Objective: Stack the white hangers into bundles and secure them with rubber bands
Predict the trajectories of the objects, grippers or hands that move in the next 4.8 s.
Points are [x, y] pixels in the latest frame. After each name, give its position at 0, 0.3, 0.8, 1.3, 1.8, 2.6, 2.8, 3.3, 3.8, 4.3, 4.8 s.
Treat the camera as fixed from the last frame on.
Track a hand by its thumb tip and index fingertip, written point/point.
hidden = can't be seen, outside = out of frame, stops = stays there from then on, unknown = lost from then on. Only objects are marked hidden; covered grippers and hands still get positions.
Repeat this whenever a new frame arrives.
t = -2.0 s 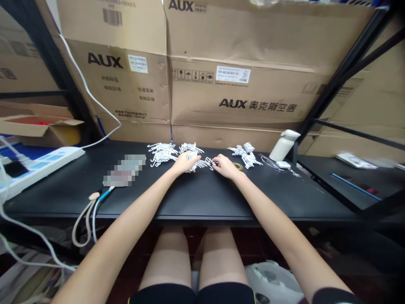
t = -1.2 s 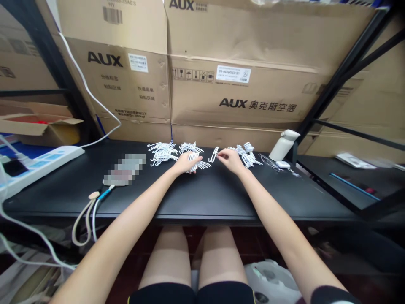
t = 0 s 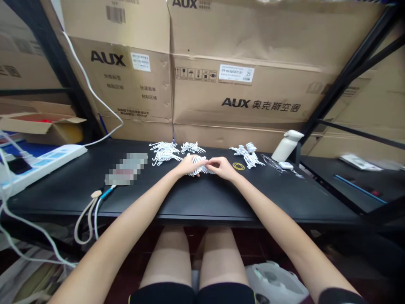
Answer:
bundle of white hangers: [199, 165] [199, 165] [191, 156] [184, 155] [185, 156] [195, 159] [194, 160] [195, 161] stops
white plastic hanger: hidden hidden hidden hidden hidden [209, 162] [212, 160] [212, 163] [210, 154] [207, 163] [205, 164]
left hand: [208, 162]/[203, 164] [209, 162]/[204, 166] [200, 150]/[198, 156] [188, 145]/[185, 151] [191, 146]/[188, 153] [202, 154]/[198, 158] [203, 155]/[198, 159] [204, 156]/[199, 160] stops
right hand: [207, 166]/[205, 168] [206, 166]/[205, 168] [202, 171]/[202, 168] [195, 180]/[195, 162] [201, 170]/[204, 162] [220, 164]/[217, 165] [223, 162]/[218, 161] [221, 166]/[219, 166] [215, 158]/[217, 159] [210, 164]/[211, 165] [209, 165]/[208, 166]

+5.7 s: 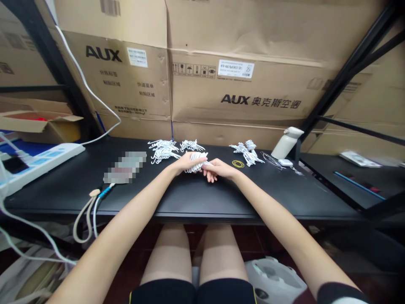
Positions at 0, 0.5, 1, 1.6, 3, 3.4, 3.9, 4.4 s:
bundle of white hangers: [196, 163] [196, 162] [196, 163] [196, 163] [184, 153] [183, 155] [193, 162] [194, 157]
white plastic hanger: hidden hidden hidden hidden hidden hidden [207, 164] [213, 154]
left hand: [208, 159]/[204, 164] [208, 159]/[205, 163] [208, 160]/[207, 164] [208, 160]/[207, 163] [187, 139]/[188, 143] [189, 145]/[187, 148] [202, 153]/[201, 158] [203, 153]/[202, 155]
right hand: [201, 166]/[205, 176] [202, 162]/[205, 175] [202, 163]/[205, 175] [201, 166]/[205, 175] [204, 157]/[206, 164] [204, 158]/[205, 164] [206, 168]/[207, 167] [217, 158]/[217, 158]

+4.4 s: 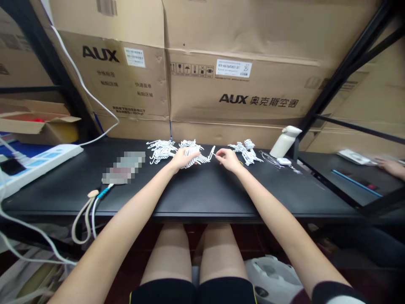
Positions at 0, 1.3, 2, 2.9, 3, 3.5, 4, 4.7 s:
bundle of white hangers: [193, 157] [195, 159] [197, 162] [197, 163] stops
white plastic hanger: [211, 154] [205, 160] [205, 161] hidden hidden hidden hidden hidden
left hand: [201, 153]/[201, 155] [203, 155]/[202, 156] [206, 158]/[204, 159] [207, 162]/[206, 160] [206, 163]/[204, 163] [206, 162]/[206, 165] [207, 160]/[203, 165] [206, 165]/[206, 163]
right hand: [216, 157]/[216, 158] [209, 159]/[207, 160] [206, 161]/[210, 163] [202, 169]/[203, 174] [202, 170]/[203, 175] [202, 168]/[203, 174] [200, 169]/[207, 176] [202, 170]/[202, 175]

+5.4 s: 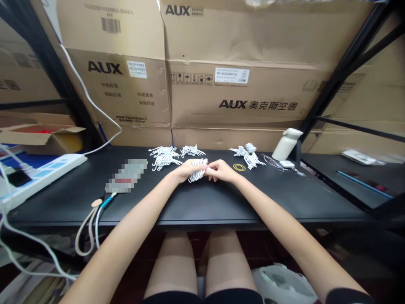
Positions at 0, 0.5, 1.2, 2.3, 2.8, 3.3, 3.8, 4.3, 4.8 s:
bundle of white hangers: [197, 170] [197, 168] [197, 168] [197, 168] [198, 167] [197, 166] [198, 165] [192, 160] [193, 161]
yellow rubber band: [239, 167] [239, 167] [239, 167] [237, 163] [227, 158] [221, 159] [207, 164] [199, 166] [199, 167]
left hand: [209, 167]/[209, 164] [203, 160]/[204, 161] [204, 160]/[204, 160] [204, 160]/[205, 160] [204, 159]/[205, 158] [203, 157]/[204, 156] [205, 157]/[205, 156] [195, 151]/[193, 149] unknown
right hand: [204, 173]/[206, 177] [235, 169]/[235, 169] [240, 164]/[238, 163] [237, 163]/[239, 161] [228, 152]/[229, 151] [219, 156]/[220, 157] [201, 170]/[205, 162] [200, 166]/[201, 171] [200, 168]/[204, 167]

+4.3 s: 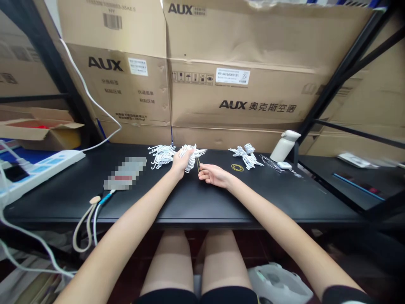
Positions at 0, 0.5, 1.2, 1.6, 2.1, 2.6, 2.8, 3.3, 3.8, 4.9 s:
bundle of white hangers: [191, 159] [192, 160] [194, 162] [192, 161] [195, 165] [200, 170] [200, 169] [201, 170] stops
yellow rubber band: [198, 165] [198, 166] [201, 160] [196, 164] [204, 160] [210, 163] [208, 162] [208, 163] [210, 163] [212, 161]
right hand: [199, 165]/[200, 170] [199, 167]/[203, 166] [203, 166]/[200, 169] [198, 168]/[198, 170] [209, 157]/[210, 158] [211, 155]/[213, 158] [210, 156]/[215, 162] [210, 158]/[214, 162] [210, 158]/[213, 164] [214, 153]/[215, 153]

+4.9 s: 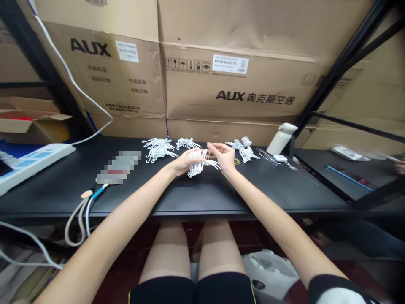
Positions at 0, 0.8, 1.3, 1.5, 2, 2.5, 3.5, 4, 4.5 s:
left hand: [205, 161]/[207, 155] [209, 173]/[210, 159] [209, 175]/[202, 160] [207, 175]/[205, 160] [208, 175]/[208, 162] [208, 167]/[209, 160] [206, 163]/[208, 159] [206, 163]/[208, 158] [203, 157]/[204, 153]
right hand: [210, 146]/[211, 146] [195, 165]/[194, 158] [197, 164]/[202, 164] [199, 165]/[207, 165] [205, 169]/[206, 160] [212, 163]/[212, 160] [210, 160]/[210, 161] [209, 159]/[209, 161] [211, 151]/[214, 153]

